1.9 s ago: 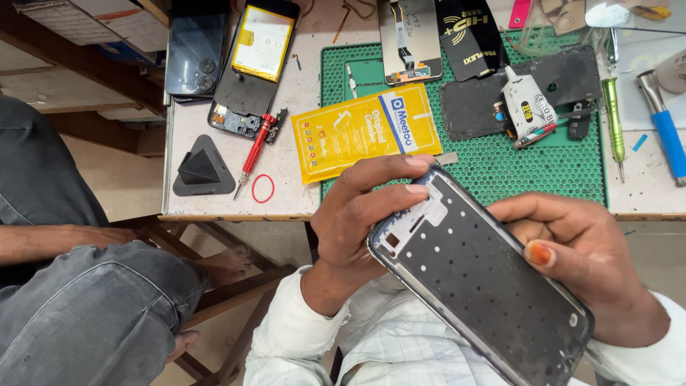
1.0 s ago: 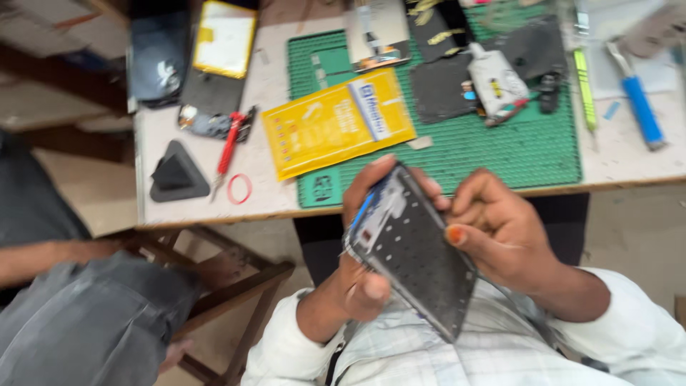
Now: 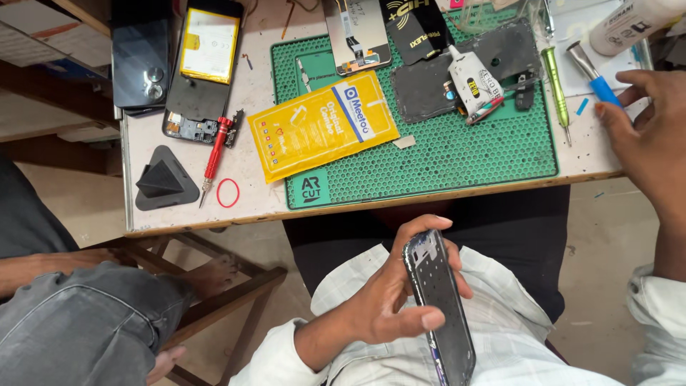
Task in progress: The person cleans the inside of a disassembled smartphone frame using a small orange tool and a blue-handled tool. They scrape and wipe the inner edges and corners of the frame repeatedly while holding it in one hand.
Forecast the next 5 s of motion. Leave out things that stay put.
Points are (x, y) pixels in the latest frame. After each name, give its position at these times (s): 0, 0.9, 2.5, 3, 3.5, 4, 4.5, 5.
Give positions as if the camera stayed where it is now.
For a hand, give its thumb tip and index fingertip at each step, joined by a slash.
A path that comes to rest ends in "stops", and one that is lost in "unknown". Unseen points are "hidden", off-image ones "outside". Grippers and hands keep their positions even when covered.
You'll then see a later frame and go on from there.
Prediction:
disassembled smartphone frame: (441, 311) (437, 326) (418, 308) (405, 245) (393, 223) (390, 229) (398, 242) (404, 282)
blue-handled metal tool: (601, 86) (496, 300) (470, 300) (432, 226) (416, 206) (419, 219) (428, 222) (442, 251)
left hand: (435, 317)/(440, 220) (453, 378)/(427, 224) (429, 354)/(410, 231) (412, 264)/(402, 204) (404, 239)/(401, 197) (399, 233)/(393, 195) (408, 248)/(401, 196) (387, 316)/(410, 213)
right hand: (601, 108)/(625, 85) (462, 293)/(463, 270) (442, 257)/(445, 247) (438, 210)/(434, 195) (408, 198)/(418, 179) (403, 193)/(398, 177) (422, 227)/(421, 208) (431, 247)/(425, 231)

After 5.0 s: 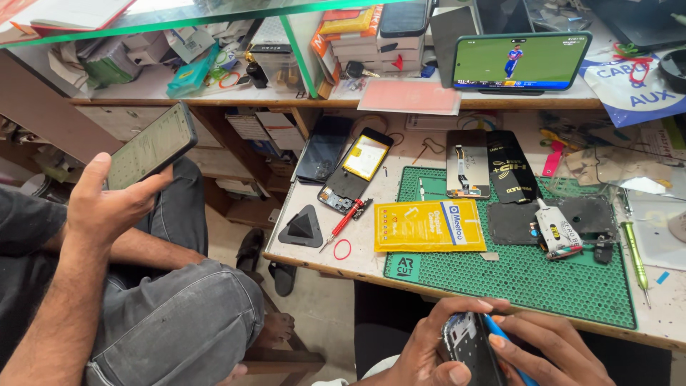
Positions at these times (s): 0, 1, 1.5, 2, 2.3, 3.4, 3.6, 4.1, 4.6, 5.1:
disassembled smartphone frame: (473, 356) (476, 361) (468, 360) (468, 355) (471, 362) (497, 371) (508, 377) (539, 368) (490, 322) (450, 308)
blue-handled metal tool: (508, 352) (513, 358) (523, 371) (632, 342) (640, 342) (552, 321) (556, 331) (563, 335) (535, 117) (525, 96)
left hand: (455, 371)/(486, 308) (457, 379)/(489, 309) (433, 350)/(457, 287) outside/(412, 268) outside/(427, 277) outside/(502, 321) outside/(527, 337) outside/(578, 354) (499, 346)/(473, 257) (440, 318)/(426, 248)
right hand: (496, 362)/(495, 339) (508, 364)/(508, 351) outside/(530, 371) (632, 385)/(613, 349) (626, 379)/(614, 360) (506, 322)/(507, 295) (521, 330)/(516, 298) (537, 345)/(537, 304) (532, 149)/(530, 129) (542, 103)/(528, 92)

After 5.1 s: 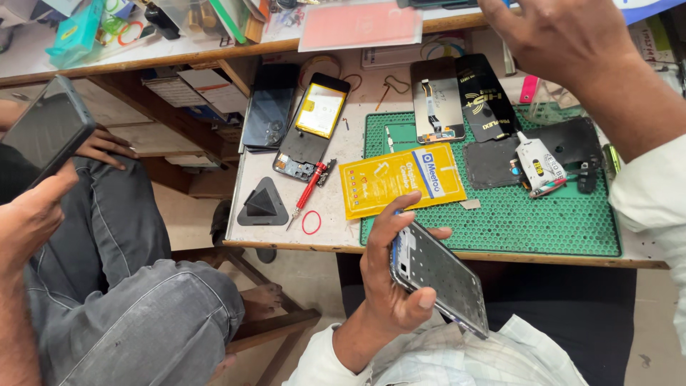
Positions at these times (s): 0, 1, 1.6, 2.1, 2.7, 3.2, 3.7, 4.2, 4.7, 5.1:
disassembled smartphone frame: (439, 276) (458, 259) (459, 285) (455, 273) (469, 285) (481, 287) (481, 282) (485, 285) (480, 284) (476, 286)
blue-handled metal tool: (502, 3) (591, 230) (535, 282) (525, 298) (536, 289) (540, 294) (544, 301) (559, 292) (553, 280) (533, 288)
left hand: (429, 291)/(405, 209) (423, 247)/(419, 194) (422, 264)/(437, 208) (453, 293)/(427, 212) (454, 318)/(427, 226) (470, 312)/(449, 219) (469, 305)/(461, 225) (475, 320)/(461, 229) (463, 319)/(451, 225) (456, 319)/(433, 225)
right hand: (522, 9)/outside (542, 209)/(558, 184) (501, 267)/(519, 245) (489, 274)/(504, 257) (501, 273)/(520, 254) (502, 276)/(524, 254) (502, 284)/(522, 260) (507, 272)/(537, 245) (513, 265)/(532, 245) (497, 277)/(517, 258)

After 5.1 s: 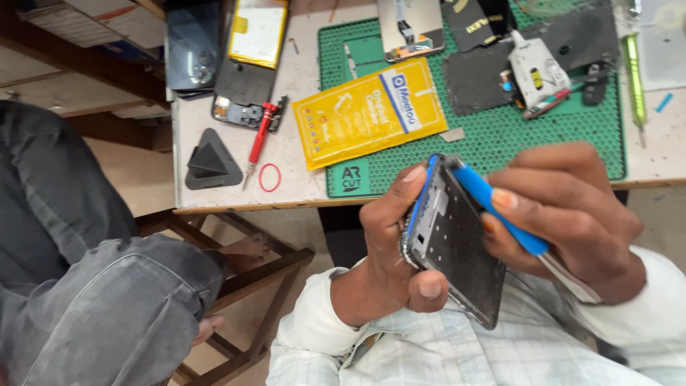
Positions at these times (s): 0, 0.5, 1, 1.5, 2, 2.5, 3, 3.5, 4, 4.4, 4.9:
disassembled smartphone frame: (454, 240) (456, 248) (412, 239) (365, 241) (405, 294) (437, 271) (430, 281) (458, 294) (451, 307) (471, 325) (484, 266)
blue-handled metal tool: (522, 233) (519, 236) (540, 299) (599, 266) (582, 258) (599, 318) (606, 347) (608, 280) (616, 202) (573, 220) (623, 209)
left hand: (431, 282)/(402, 170) (440, 286)/(413, 176) (359, 279)/(367, 162) (251, 230)/(306, 135) (274, 211)/(355, 208) (310, 278)/(375, 164) (329, 286)/(388, 179) (339, 201)/(411, 178) (375, 231)/(462, 222) (415, 231)/(473, 242) (442, 249)/(413, 182)
right hand: (480, 221)/(505, 201) (485, 224)/(514, 200) (502, 287)/(517, 261) (545, 313)/(545, 254) (575, 307)/(525, 247) (600, 363)/(589, 330) (572, 348)/(592, 347) (586, 330)/(577, 287) (610, 272)/(580, 213) (531, 247)/(508, 207) (595, 240)/(562, 181)

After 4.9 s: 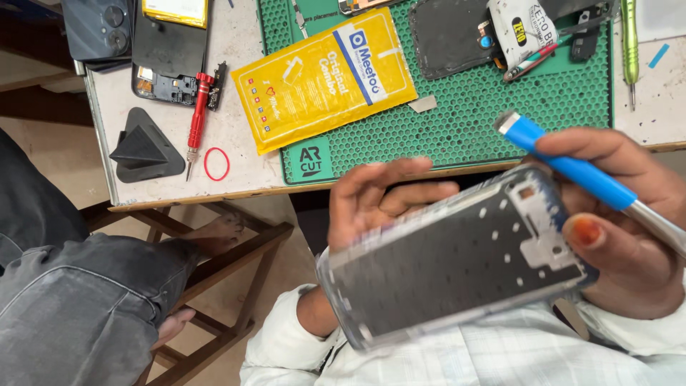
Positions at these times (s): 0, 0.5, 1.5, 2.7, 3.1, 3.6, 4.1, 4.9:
disassembled smartphone frame: (456, 257) (456, 264) (455, 181) (424, 152) (421, 146) (422, 153) (418, 155) (419, 165)
blue-handled metal tool: (606, 188) (587, 190) (586, 184) (612, 180) (546, 148) (493, 125) (488, 142) (504, 135)
left hand: (409, 243)/(377, 165) (443, 364)/(382, 195) (425, 242)/(408, 196) (357, 153)/(370, 120) (356, 157)/(373, 117) (358, 155)/(375, 121) (359, 152)/(373, 120) (354, 156)/(371, 128)
right hand: (575, 226)/(540, 154) (612, 230)/(568, 183) (524, 206)/(528, 169) (564, 203)/(551, 175) (514, 171)/(497, 145) (445, 147)/(438, 122) (449, 154)/(436, 132) (433, 162)/(422, 133)

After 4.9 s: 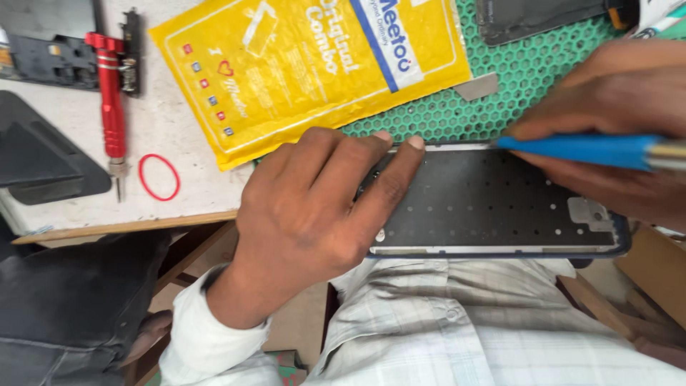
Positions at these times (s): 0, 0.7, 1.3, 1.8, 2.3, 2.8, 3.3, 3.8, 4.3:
disassembled smartphone frame: (488, 199) (483, 219) (471, 218) (469, 235) (468, 234) (469, 239) stops
blue-handled metal tool: (616, 151) (622, 175) outside hidden hidden hidden hidden hidden hidden
small flat metal blade: (477, 87) (477, 87) (477, 87) (470, 108) hidden hidden hidden hidden hidden
left hand: (381, 174)/(411, 137) (380, 183)/(407, 155) (367, 191)/(401, 157) (374, 196)/(384, 176) (374, 194)/(385, 177) (372, 213)/(398, 167) (375, 209)/(397, 169) (369, 215)/(394, 170) (367, 205)/(397, 168)
right hand: (487, 171)/(480, 134) (571, 173)/(571, 150) outside (496, 126)/(497, 89) (550, 157)/(552, 135) (553, 194)/(537, 190) (568, 225)/(552, 202) (559, 232)/(554, 210) (543, 230)/(555, 215)

